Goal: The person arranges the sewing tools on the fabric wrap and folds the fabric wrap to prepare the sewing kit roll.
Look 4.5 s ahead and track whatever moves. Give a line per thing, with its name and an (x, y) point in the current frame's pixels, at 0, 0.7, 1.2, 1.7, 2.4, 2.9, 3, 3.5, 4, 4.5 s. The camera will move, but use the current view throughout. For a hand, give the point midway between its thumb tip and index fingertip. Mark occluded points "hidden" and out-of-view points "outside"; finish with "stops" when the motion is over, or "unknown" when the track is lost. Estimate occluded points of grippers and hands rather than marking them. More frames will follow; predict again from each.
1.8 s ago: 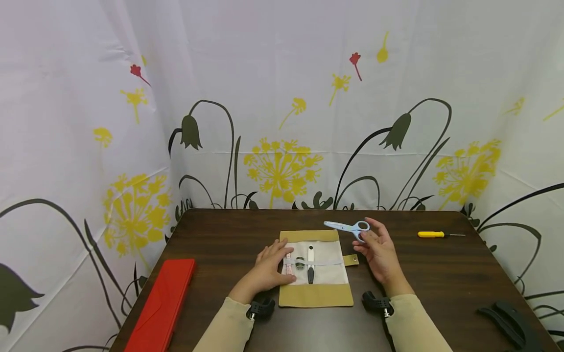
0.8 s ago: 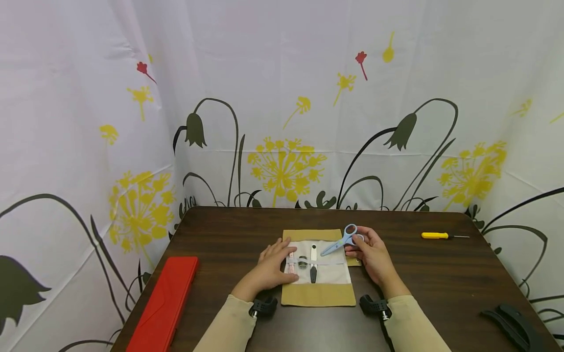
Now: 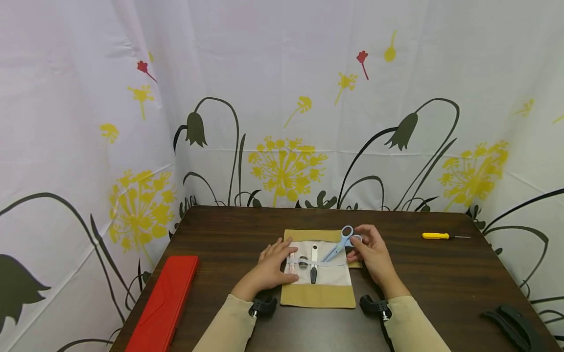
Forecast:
light blue scissors: (340, 245) (334, 249) (331, 249) (325, 256) (324, 258) (324, 258) (324, 258) (319, 250) (312, 242) (308, 241)
tan fabric wrap with white lining: (317, 267) (317, 267) (317, 267) (317, 267) (317, 267) (317, 267) (318, 267) (312, 260) (313, 254) (314, 252)
right hand: (339, 234) (334, 237) (330, 238) (324, 248) (322, 254) (321, 256) (321, 255) (312, 281) (327, 270) (331, 266)

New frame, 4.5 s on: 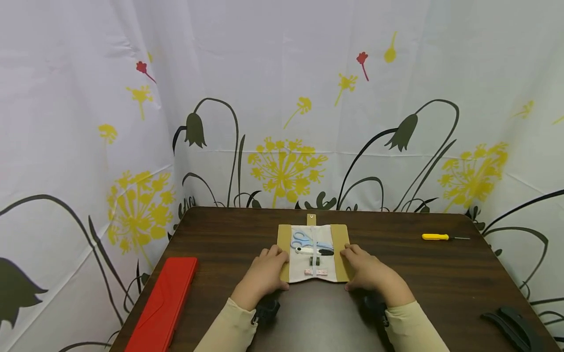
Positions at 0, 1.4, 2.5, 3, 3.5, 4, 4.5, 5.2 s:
tan fabric wrap with white lining: (314, 253) (316, 264) (316, 269) stops
left hand: (278, 274) (273, 256) (279, 253) (295, 268) (296, 268) (296, 270) (299, 270) (304, 272)
right hand: (331, 267) (339, 258) (336, 262) (330, 242) (312, 243) (304, 257) (307, 254) (306, 258)

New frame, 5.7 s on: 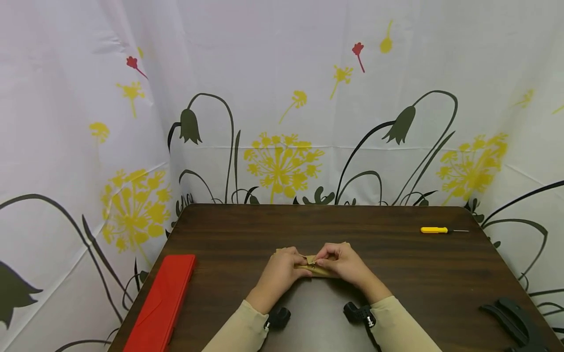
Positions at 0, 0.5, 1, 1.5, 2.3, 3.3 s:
left hand: (301, 268) (300, 269) (300, 268) (301, 268) (301, 268) (285, 259)

